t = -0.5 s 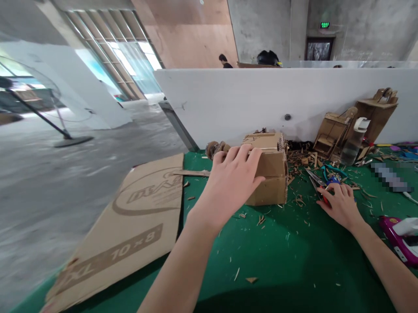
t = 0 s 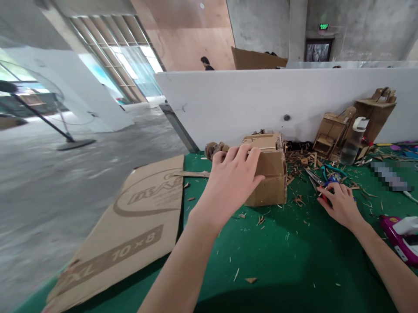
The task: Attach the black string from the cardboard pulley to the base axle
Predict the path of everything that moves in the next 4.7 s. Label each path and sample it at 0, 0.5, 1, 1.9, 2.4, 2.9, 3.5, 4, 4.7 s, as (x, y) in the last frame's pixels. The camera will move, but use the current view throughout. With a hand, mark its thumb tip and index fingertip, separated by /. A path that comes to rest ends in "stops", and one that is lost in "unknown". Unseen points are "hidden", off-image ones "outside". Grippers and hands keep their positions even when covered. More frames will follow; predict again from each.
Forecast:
blue hot glue gun: (332, 183) (333, 184) (335, 181) (339, 181) (342, 182) stops
cardboard pulley model: (264, 170) (263, 170) (264, 170) (261, 168) (256, 166) (254, 172) (252, 179) (256, 170) (263, 164)
left hand: (258, 174)/(259, 156) (258, 173)/(258, 155) (257, 169)/(259, 156) (254, 175)/(256, 170) (253, 181)/(256, 184) (251, 214)/(253, 181) (236, 147)/(239, 149) (240, 155)/(242, 148) (257, 156)/(258, 152)
right hand: (321, 199)/(318, 189) (339, 191)/(337, 186) (343, 190)/(339, 183) (324, 179)/(323, 173) (291, 151)/(283, 154) unknown

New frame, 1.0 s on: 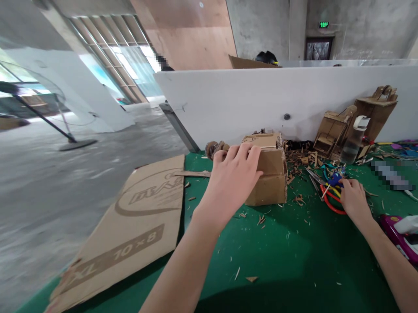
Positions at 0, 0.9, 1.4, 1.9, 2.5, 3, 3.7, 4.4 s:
cardboard pulley model: (265, 170) (262, 167) (257, 165) (255, 171) (253, 179) (258, 170) (265, 164) (268, 166)
black string: hidden hidden hidden hidden (249, 114) (249, 114) (249, 114) (257, 136)
left hand: (258, 169)/(260, 156) (255, 174)/(257, 169) (254, 181)/(257, 183) (252, 213)/(254, 180) (236, 146)/(240, 148) (240, 154)/(242, 147) (258, 156)/(259, 151) (256, 155)/(256, 151)
right hand: (345, 189)/(340, 182) (325, 179)/(324, 173) (292, 150)/(284, 154) unknown

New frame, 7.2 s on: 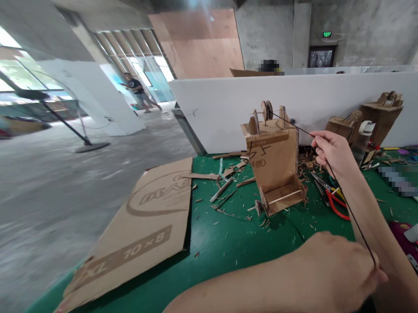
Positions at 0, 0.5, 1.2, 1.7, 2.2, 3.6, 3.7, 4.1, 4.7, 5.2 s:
black string: (327, 161) (321, 174) (278, 172) (279, 177) (286, 178) (297, 174) (297, 174) (296, 174) stops
right hand: (313, 138)/(309, 135) (304, 150)/(301, 147) (282, 200)/(281, 184) (290, 209)/(288, 208) (297, 210)/(289, 203) (302, 192)/(298, 189) (303, 193)/(298, 191) (299, 191)/(297, 194) (299, 197)/(300, 200) (299, 198)/(299, 200)

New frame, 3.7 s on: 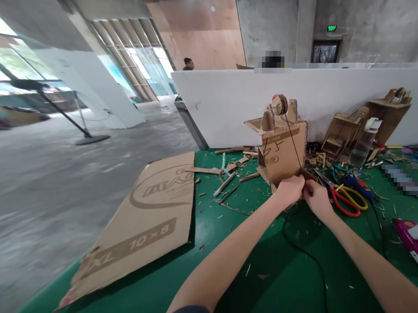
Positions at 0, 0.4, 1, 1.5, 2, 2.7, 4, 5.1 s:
left hand: (299, 190)/(301, 185) (297, 190)/(298, 188) (298, 197)/(294, 191) (300, 190)/(299, 189) (298, 193)/(302, 191) stops
right hand: (306, 189)/(302, 187) (303, 187)/(301, 190) (303, 192)/(304, 196) (303, 194)/(303, 196) (301, 196)/(301, 197) (299, 193)/(300, 196) (301, 193)/(301, 188) (296, 194)/(297, 197)

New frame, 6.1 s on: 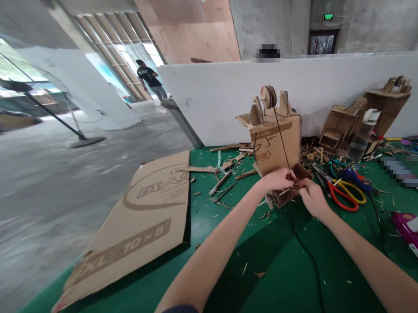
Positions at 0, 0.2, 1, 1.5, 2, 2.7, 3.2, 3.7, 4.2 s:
right hand: (302, 189)/(299, 191) (302, 188)/(300, 189) (298, 184)/(297, 187) (302, 186)/(296, 184) (355, 147)/(354, 148) (301, 188)/(295, 181) (300, 182)/(294, 183) (298, 182)/(292, 180) (301, 180)/(298, 179)

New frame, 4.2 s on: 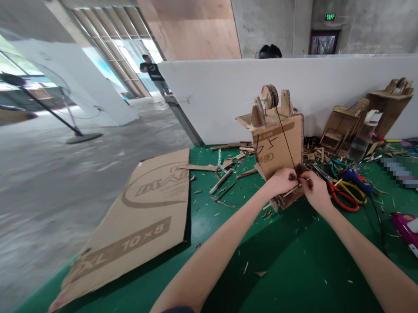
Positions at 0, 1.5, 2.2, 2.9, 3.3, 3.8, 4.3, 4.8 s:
right hand: (302, 180)/(300, 179) (304, 186)/(303, 182) (302, 186)/(302, 188) (303, 186)/(301, 184) (304, 186)/(300, 183) (304, 185)/(302, 183) (304, 185)/(301, 185) (307, 189)/(307, 189)

